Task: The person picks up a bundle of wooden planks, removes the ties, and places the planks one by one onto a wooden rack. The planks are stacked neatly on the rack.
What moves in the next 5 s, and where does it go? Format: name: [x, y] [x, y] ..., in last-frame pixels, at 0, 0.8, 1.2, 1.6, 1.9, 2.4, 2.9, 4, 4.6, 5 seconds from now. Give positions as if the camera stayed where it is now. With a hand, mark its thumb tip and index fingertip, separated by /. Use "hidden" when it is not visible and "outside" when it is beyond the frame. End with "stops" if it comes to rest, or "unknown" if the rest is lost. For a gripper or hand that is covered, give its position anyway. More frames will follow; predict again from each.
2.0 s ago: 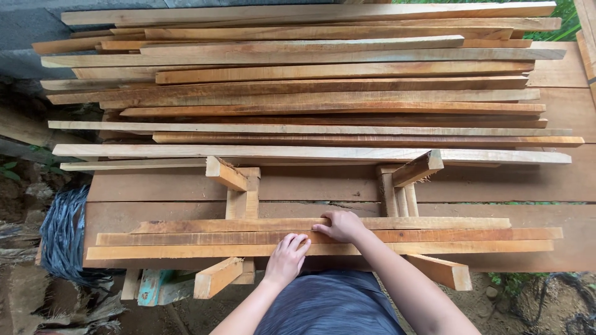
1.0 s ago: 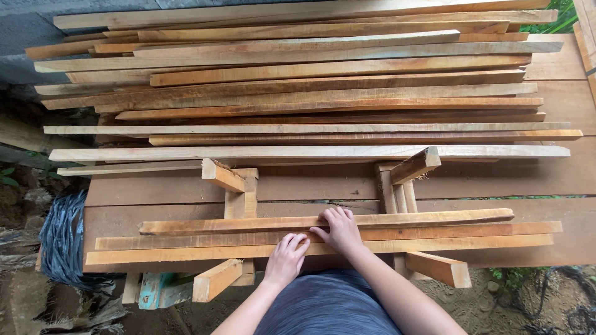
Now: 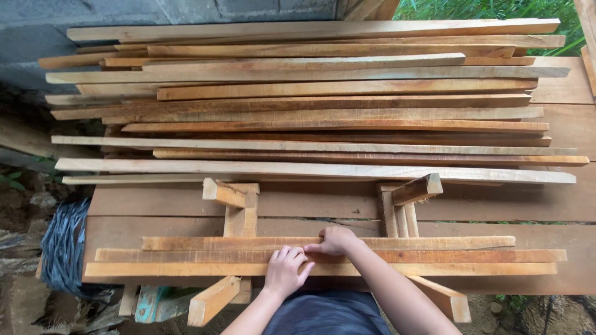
yellow-orange wooden plank with a knot: [347, 88] [347, 88] [338, 90] [336, 95] [335, 104] [332, 178] [356, 209] [330, 231] [329, 226] [325, 224]
left hand: [311, 263]/[304, 262] [304, 116]/[294, 88] [298, 115]/[290, 92] [297, 114]/[287, 97] [296, 114]/[294, 99] [280, 192]/[275, 169] [306, 281]/[301, 246] [302, 274]/[302, 246] stops
right hand: [305, 250]/[326, 244] [342, 111]/[359, 83] [342, 110]/[356, 90] [339, 111]/[352, 94] [351, 116]/[353, 99] [361, 189]/[363, 163] [330, 218]/[330, 201] [316, 234]/[327, 225] [314, 231]/[328, 220] [311, 227]/[325, 220]

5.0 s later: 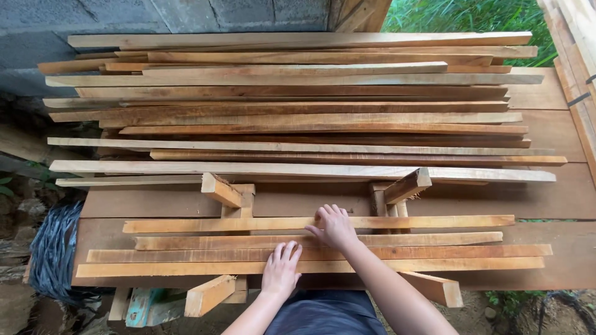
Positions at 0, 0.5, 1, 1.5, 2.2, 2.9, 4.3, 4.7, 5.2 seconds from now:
short tan wooden plank: [319, 241] [319, 241] [319, 241] [324, 230] [319, 212] stops
reddish-brown wooden plank: [319, 253] [319, 253] [319, 253] [325, 242] [320, 224] stops
golden-yellow wooden plank: [311, 267] [311, 267] [311, 267] [317, 254] [311, 236] stops
yellow-orange wooden plank with a knot: [319, 223] [321, 226] [324, 231] [331, 209] [313, 247] [315, 259] [314, 267] stops
left hand: [297, 273]/[298, 246] [297, 271]/[298, 244] [297, 273]/[297, 246] [303, 261]/[302, 233] [317, 286]/[318, 282] [285, 269]/[286, 252] [287, 279]/[283, 263] stops
right hand: [306, 227]/[319, 220] [311, 231]/[322, 220] [307, 235]/[320, 228] [316, 216]/[318, 200] [315, 255]/[313, 239] [332, 261]/[344, 252] [330, 275]/[336, 260] stops

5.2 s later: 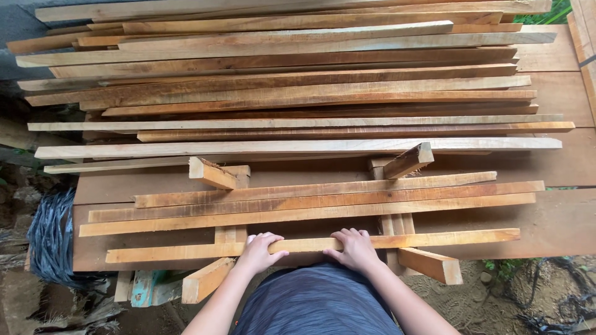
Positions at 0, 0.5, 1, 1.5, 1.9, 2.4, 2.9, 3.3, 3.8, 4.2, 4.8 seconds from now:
reddish-brown wooden plank: [318, 201] [318, 201] [318, 201] [318, 201] [318, 201] [318, 201] [318, 201] [315, 200] [317, 215] stops
golden-yellow wooden plank: [309, 213] [308, 212] [305, 214] [311, 230] stops
left hand: [284, 255]/[282, 241] [281, 227]/[276, 208] [281, 232]/[276, 212] [290, 251]/[281, 227] [283, 251]/[283, 239] [286, 253]/[280, 237] [285, 234]/[270, 218] [283, 220]/[272, 199] [284, 241]/[274, 217] [283, 249]/[281, 230] [282, 248]/[280, 230]
right hand: [326, 251]/[331, 239] [333, 223]/[340, 205] [329, 224]/[340, 210] [333, 232]/[342, 223] [321, 232]/[333, 221] [310, 238]/[323, 222] [315, 226]/[323, 218] [330, 211]/[336, 196] [331, 221]/[337, 210] [317, 219]/[328, 205] [305, 219]/[313, 208]

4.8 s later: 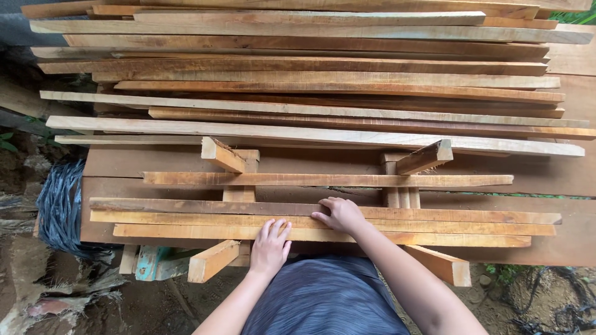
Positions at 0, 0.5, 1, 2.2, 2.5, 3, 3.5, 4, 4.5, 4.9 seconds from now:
short tan wooden plank: [328, 180] [328, 180] [328, 180] [325, 195] [322, 193] [322, 199] [324, 199] [324, 198] stops
right hand: [314, 214]/[322, 203] [315, 214]/[324, 203] [309, 217]/[322, 213] [318, 202]/[326, 189] [313, 193]/[322, 183] [312, 202]/[328, 200] [307, 205]/[328, 200] [306, 205]/[326, 200] [313, 197]/[321, 190] [312, 198]/[318, 195]

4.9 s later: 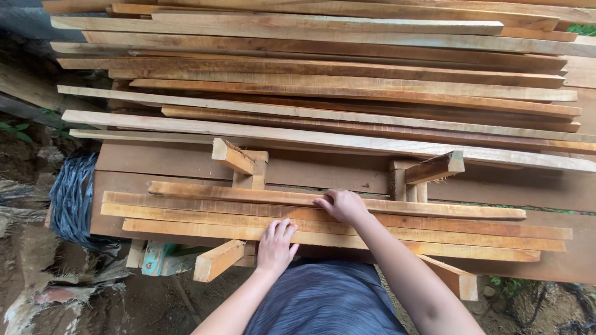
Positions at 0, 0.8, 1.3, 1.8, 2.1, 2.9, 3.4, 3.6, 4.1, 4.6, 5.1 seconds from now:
long whitish wooden plank: [329, 139] [329, 139] [329, 139] [329, 139] [329, 139] [329, 139] [329, 139] [329, 139] [337, 110] [346, 87] [357, 241]
left hand: [297, 246]/[295, 227] [295, 249]/[294, 230] [295, 247]/[292, 227] [276, 246]/[277, 255] [298, 243]/[279, 216] [304, 254]/[282, 211] [309, 247]/[282, 207] [310, 249]/[283, 213] [291, 143]/[283, 127] [278, 126]/[276, 106] [270, 249]/[268, 227]
right hand: [319, 203]/[326, 200] [308, 215]/[330, 211] [320, 228]/[331, 201] [371, 254]/[367, 255] [356, 239]/[376, 218] [345, 225]/[373, 202] [345, 223]/[371, 200] [349, 215]/[371, 194] [361, 149]/[368, 128] [387, 126]/[392, 108] [398, 251]/[405, 230]

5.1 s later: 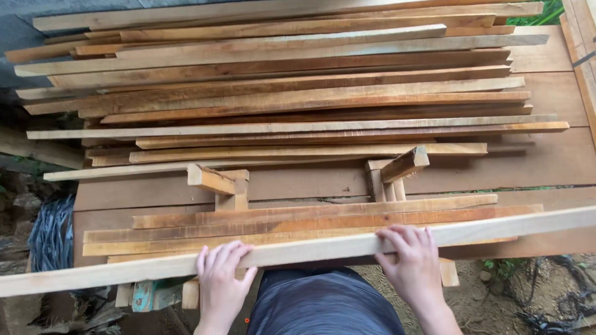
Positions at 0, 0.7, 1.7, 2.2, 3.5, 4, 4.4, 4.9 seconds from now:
left hand: [254, 269]/[250, 248] [264, 267]/[260, 251] [269, 268]/[271, 253] [274, 265]/[274, 248] [302, 267]/[302, 245] [312, 262]/[303, 253] [299, 166]/[288, 148] [273, 150]/[268, 134]
right hand: [377, 254]/[381, 233] [358, 259]/[360, 244] [343, 261]/[348, 245] [345, 261]/[346, 244] [320, 238]/[327, 216] [308, 220]/[328, 219] [322, 159]/[331, 140] [341, 149]/[347, 130]

